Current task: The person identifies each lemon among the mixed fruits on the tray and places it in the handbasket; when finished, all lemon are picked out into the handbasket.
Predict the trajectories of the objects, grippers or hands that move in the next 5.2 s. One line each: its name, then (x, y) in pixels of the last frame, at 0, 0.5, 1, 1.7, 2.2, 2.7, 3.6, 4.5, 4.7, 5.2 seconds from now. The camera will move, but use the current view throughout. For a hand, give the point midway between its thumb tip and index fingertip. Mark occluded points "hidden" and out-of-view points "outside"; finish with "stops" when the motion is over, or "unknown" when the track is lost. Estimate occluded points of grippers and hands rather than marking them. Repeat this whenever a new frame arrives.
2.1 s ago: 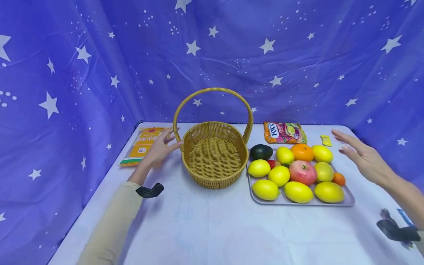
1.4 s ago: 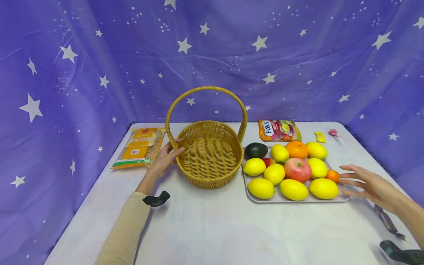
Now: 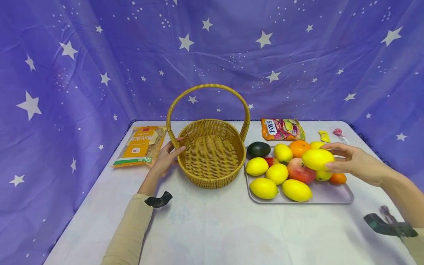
yellow lemon: (318, 159) (238, 148) (205, 157) (195, 168) stops
yellow lemon: (297, 191) (297, 191) (297, 191) (297, 191) (297, 191) (297, 191) (297, 191) (289, 190) (292, 184) (269, 149)
right hand: (327, 159) (244, 146) (206, 156) (198, 165) (211, 154) (255, 147) (309, 180) (293, 190) (297, 183) (275, 146)

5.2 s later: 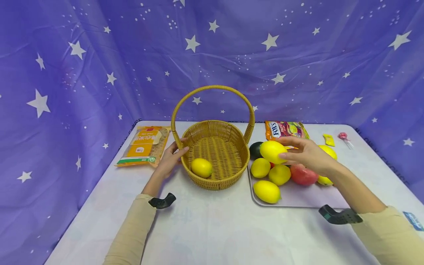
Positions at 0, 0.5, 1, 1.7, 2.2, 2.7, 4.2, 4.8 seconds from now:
yellow lemon: (274, 152) (220, 162) (204, 168) (198, 156) stops
yellow lemon: (267, 192) (267, 192) (267, 192) (267, 192) (267, 192) (267, 192) (221, 162) (202, 169)
right hand: (279, 149) (223, 159) (203, 165) (207, 159) (244, 156) (271, 182) (223, 159) (201, 166)

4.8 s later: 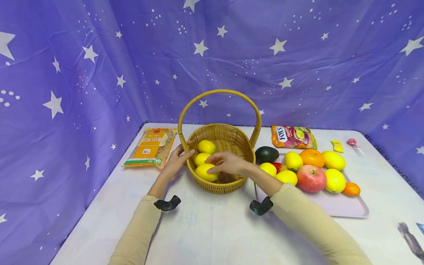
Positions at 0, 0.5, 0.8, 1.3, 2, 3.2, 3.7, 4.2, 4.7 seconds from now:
yellow lemon: (268, 169) (268, 169) (268, 169) (268, 169) (265, 175) (245, 158) (221, 175) (217, 177) (218, 177)
right hand: (207, 169) (208, 169) (215, 163) (255, 151) (266, 172) (246, 158) (219, 176) (220, 175) (244, 157)

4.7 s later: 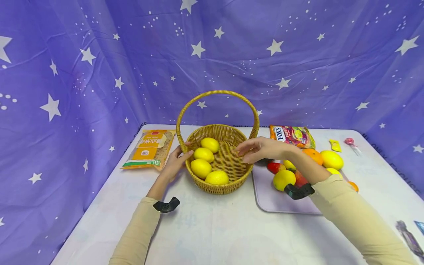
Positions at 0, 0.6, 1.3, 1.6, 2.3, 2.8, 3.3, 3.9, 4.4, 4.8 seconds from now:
yellow lemon: (284, 180) (285, 181) (283, 182) (275, 166) (222, 159) (217, 160) stops
yellow lemon: (335, 173) (335, 173) (335, 173) (335, 173) (335, 173) (335, 173) (335, 173) (335, 173) (335, 173) (346, 185)
right hand: (242, 158) (282, 175) (279, 184) (274, 164) (222, 153) (215, 156) (222, 155) (284, 152) (336, 164) (341, 176)

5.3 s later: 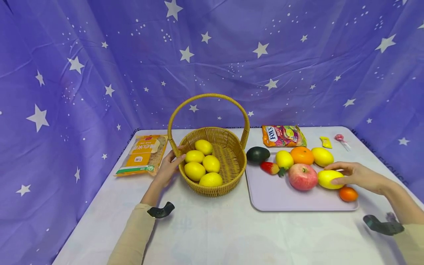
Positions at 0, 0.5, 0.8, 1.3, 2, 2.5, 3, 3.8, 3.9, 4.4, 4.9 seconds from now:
yellow lemon: (331, 180) (331, 182) (331, 173) (310, 157) (234, 162) (224, 168) (227, 171) stops
right hand: (333, 177) (336, 178) (339, 172) (317, 157) (236, 160) (226, 167) (229, 164) (297, 138) (311, 138) (338, 148) (325, 154)

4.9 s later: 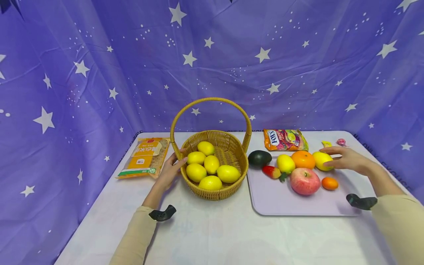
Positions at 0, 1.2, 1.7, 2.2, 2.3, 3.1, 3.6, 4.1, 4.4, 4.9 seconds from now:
yellow lemon: (323, 161) (283, 147) (231, 157) (223, 155) stops
yellow lemon: (286, 163) (286, 163) (286, 163) (286, 163) (286, 163) (286, 163) (286, 163) (281, 164) (281, 158) (242, 155)
right hand: (327, 158) (290, 146) (232, 156) (223, 156) (224, 156) (258, 147) (289, 152) (280, 164) (282, 157) (245, 154)

